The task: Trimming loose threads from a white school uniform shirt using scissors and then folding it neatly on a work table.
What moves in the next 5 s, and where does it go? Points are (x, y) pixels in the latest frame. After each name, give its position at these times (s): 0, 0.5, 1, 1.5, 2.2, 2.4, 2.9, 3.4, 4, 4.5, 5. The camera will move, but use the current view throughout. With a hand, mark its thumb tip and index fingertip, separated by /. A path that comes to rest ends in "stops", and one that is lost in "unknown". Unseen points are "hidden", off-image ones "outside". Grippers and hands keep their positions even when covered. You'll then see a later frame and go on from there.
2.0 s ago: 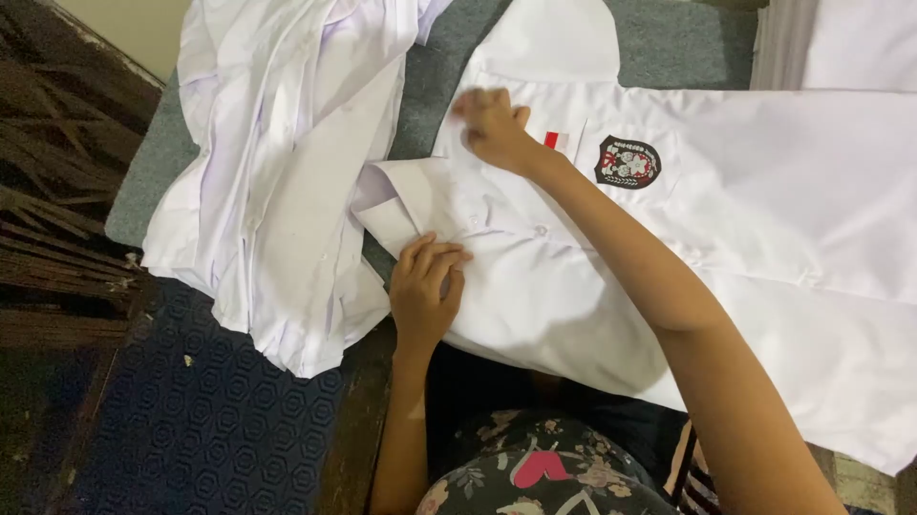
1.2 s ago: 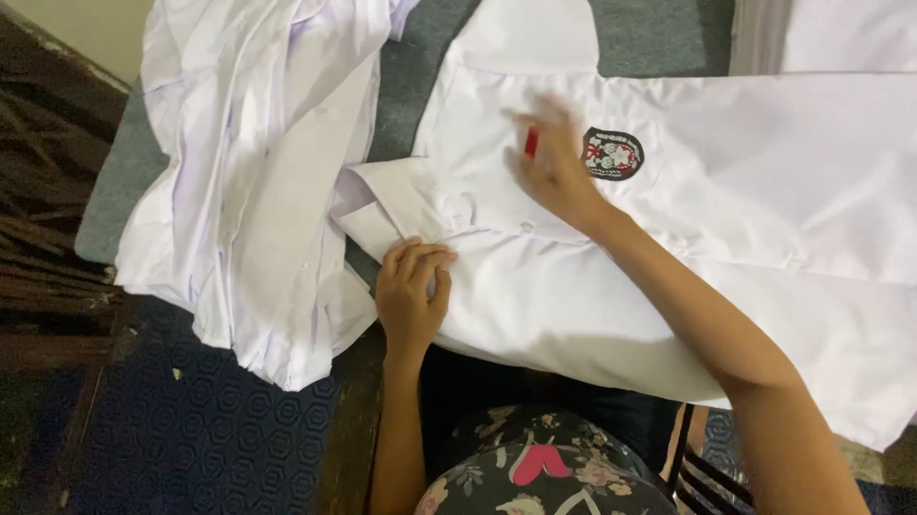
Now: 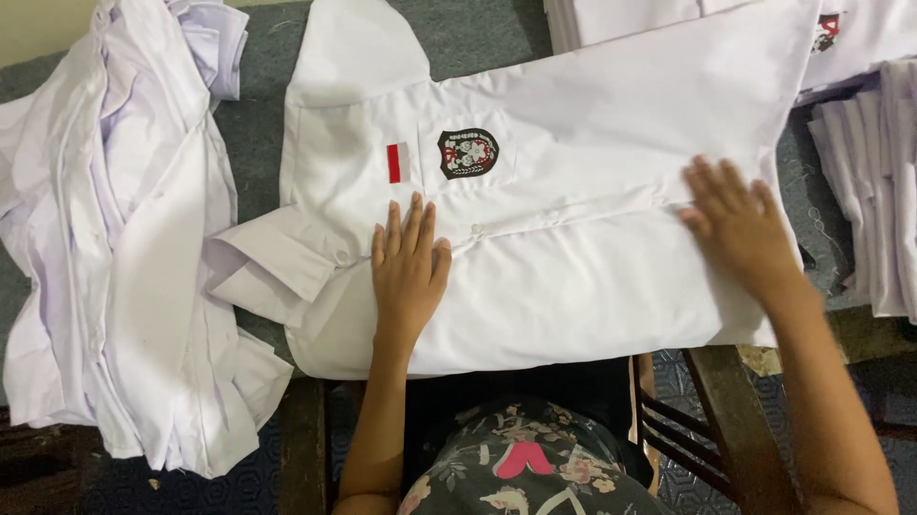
left hand: (442, 244)/(431, 205) (442, 242)/(433, 205) (444, 242)/(433, 205) (368, 311)/(366, 292) (307, 342)/(287, 336) (282, 357)/(267, 353) (501, 288)/(515, 276) (544, 209)/(544, 204) (542, 203)/(541, 206) (546, 198)/(543, 200) (545, 196)/(545, 199)
right hand: (707, 227)/(686, 169) (567, 316)/(563, 269) (728, 277)/(734, 223) (666, 232)/(669, 192) (599, 226)/(577, 210) (643, 217)/(632, 196) (543, 320)/(522, 284) (557, 223)/(559, 215) (555, 219)/(559, 215) (552, 218)/(557, 209) (548, 225)/(553, 208)

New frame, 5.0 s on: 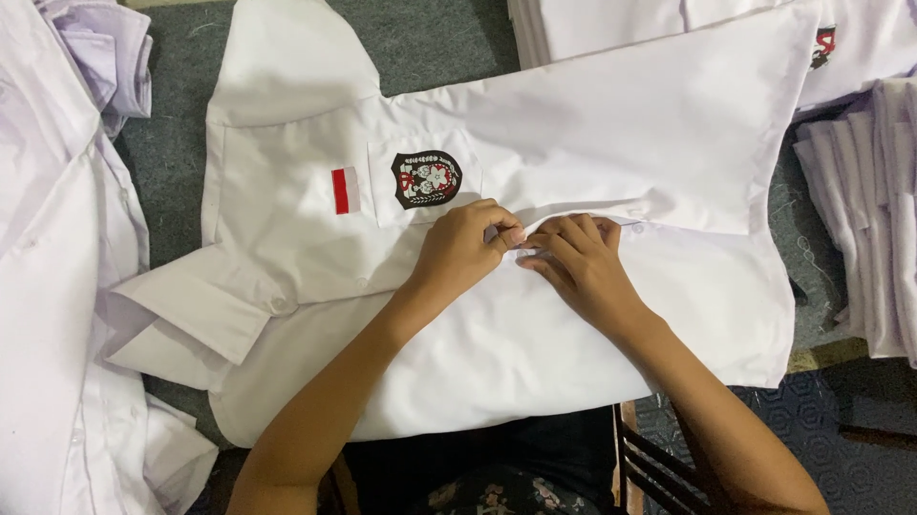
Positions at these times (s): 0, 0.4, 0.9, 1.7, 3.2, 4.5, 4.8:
left hand: (520, 232)/(519, 233) (518, 232)/(518, 235) (519, 238)/(519, 240) (520, 240)/(518, 241) (519, 237)/(518, 239) (517, 239)/(521, 242) (522, 256)/(518, 244)
right hand: (524, 264)/(529, 245) (526, 261)/(530, 248) (525, 256)/(535, 250) (528, 254)/(535, 247) (534, 254)/(537, 249) stops

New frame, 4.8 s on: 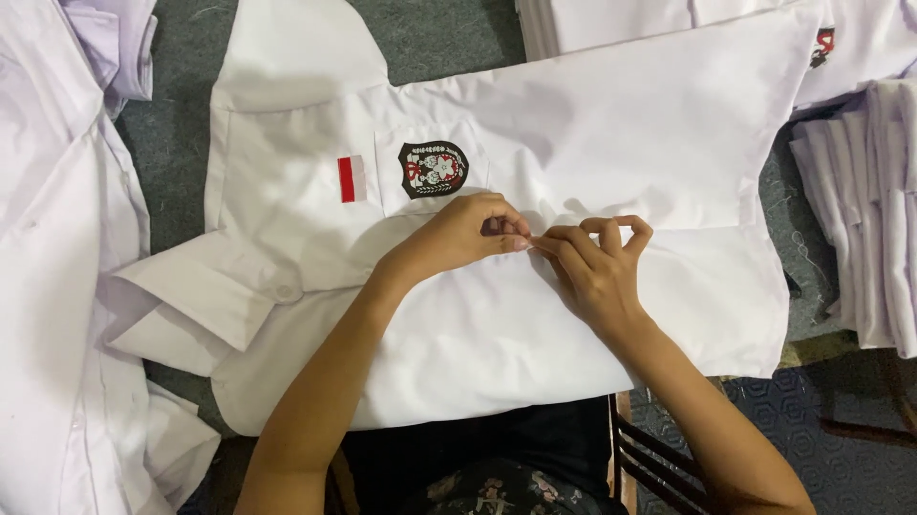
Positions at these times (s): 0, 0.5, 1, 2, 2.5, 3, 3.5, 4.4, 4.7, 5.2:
left hand: (528, 246)/(523, 235) (523, 250)/(515, 240) (511, 263)/(506, 247) (505, 264)/(505, 259) (513, 250)/(509, 243) (514, 250)/(513, 243) (524, 248)/(509, 246) (522, 244)/(511, 244) (523, 247)/(511, 248) (542, 257)/(532, 251)
right hand: (540, 238)/(542, 240) (544, 234)/(545, 238) (537, 244)/(534, 243) (542, 241)/(531, 241) (539, 248)/(538, 246) (567, 262)/(556, 253) (767, 205)/(766, 193) (779, 202)/(758, 187) (751, 188)/(760, 188) (732, 194)/(749, 170)

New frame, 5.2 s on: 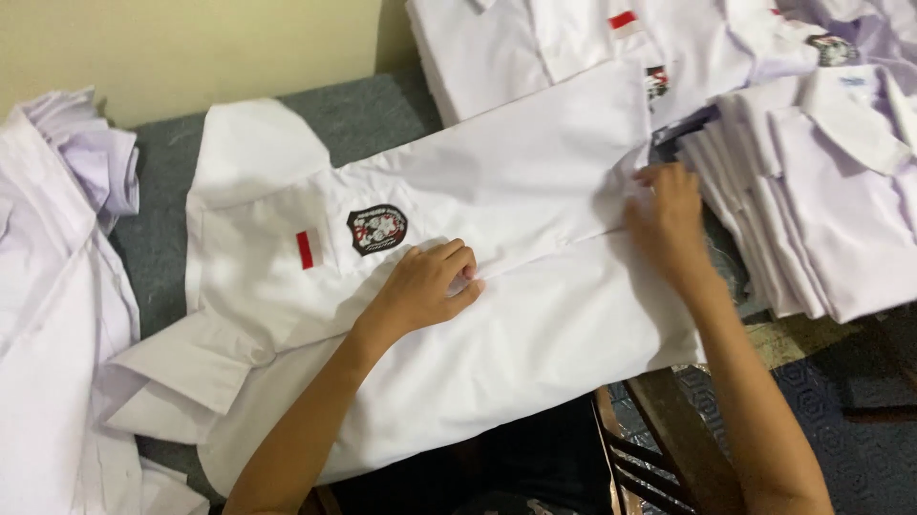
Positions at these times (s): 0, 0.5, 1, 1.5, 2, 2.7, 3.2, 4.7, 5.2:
left hand: (475, 286)/(466, 282) (566, 255)/(553, 244) (558, 242)/(557, 240) (563, 245)/(557, 236) (563, 234)/(561, 231) (557, 230)/(553, 237) (554, 228)/(555, 228) (557, 255)/(548, 241) (555, 251)/(547, 246)
right hand: (637, 205)/(641, 183) (582, 243)/(574, 237) (570, 251)/(570, 244) (568, 248)/(570, 240) stops

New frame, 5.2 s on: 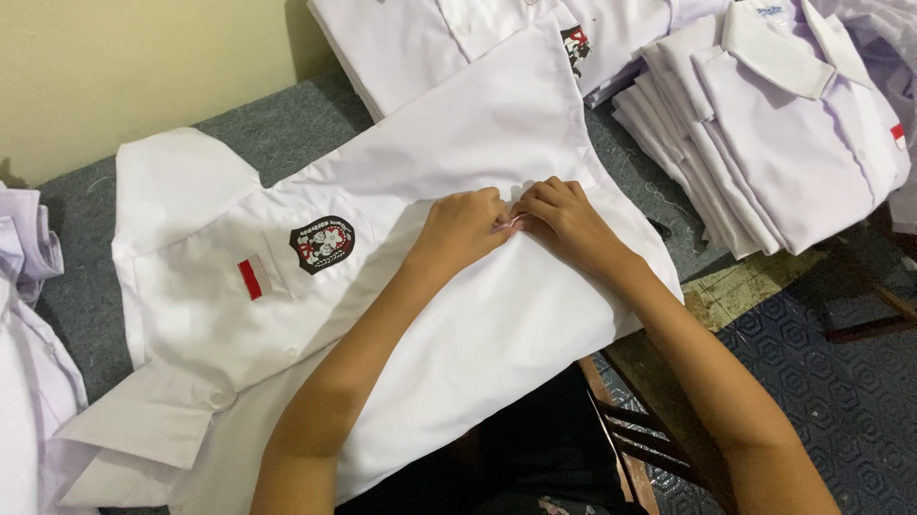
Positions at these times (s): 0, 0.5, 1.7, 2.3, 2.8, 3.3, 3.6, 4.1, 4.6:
right hand: (518, 223)/(518, 216) (519, 221)/(524, 219) (521, 215)/(515, 224) (518, 217)/(517, 218) (519, 216)/(518, 217) (605, 167)/(606, 154) (593, 170)/(602, 166) (601, 184)/(596, 170) (599, 189)/(600, 172)

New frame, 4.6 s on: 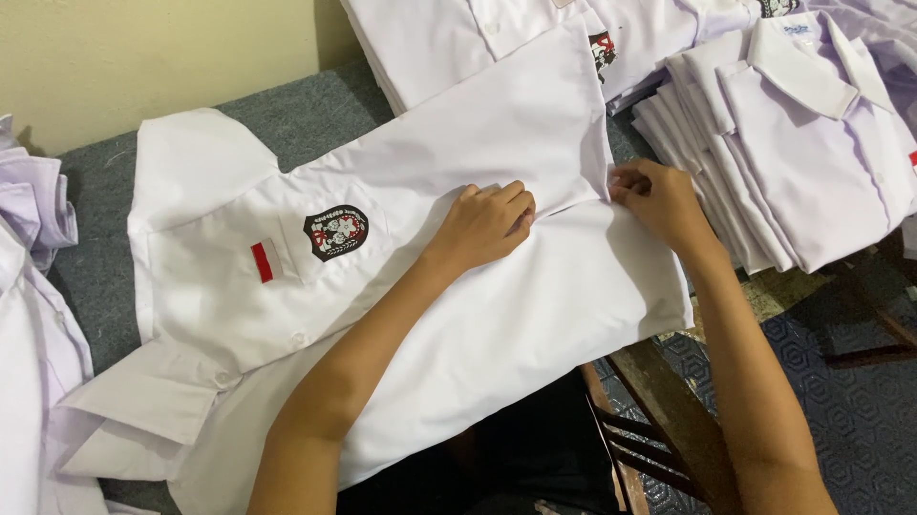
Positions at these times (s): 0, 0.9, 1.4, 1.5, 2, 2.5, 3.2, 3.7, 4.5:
left hand: (526, 219)/(522, 216) (538, 230)/(537, 213) (532, 223)/(531, 192) (534, 224)/(531, 188) (536, 232)/(531, 181) (507, 246)/(498, 197) (301, 489)/(300, 443) outside/(173, 507) (171, 494)/outside
right hand: (613, 195)/(615, 178) (598, 167)/(619, 175) (585, 171)/(601, 145) (539, 207)/(540, 176) (558, 198)/(574, 161) (494, 250)/(498, 200) (493, 254)/(489, 208) (440, 178)/(424, 163) (352, 224)/(368, 191)

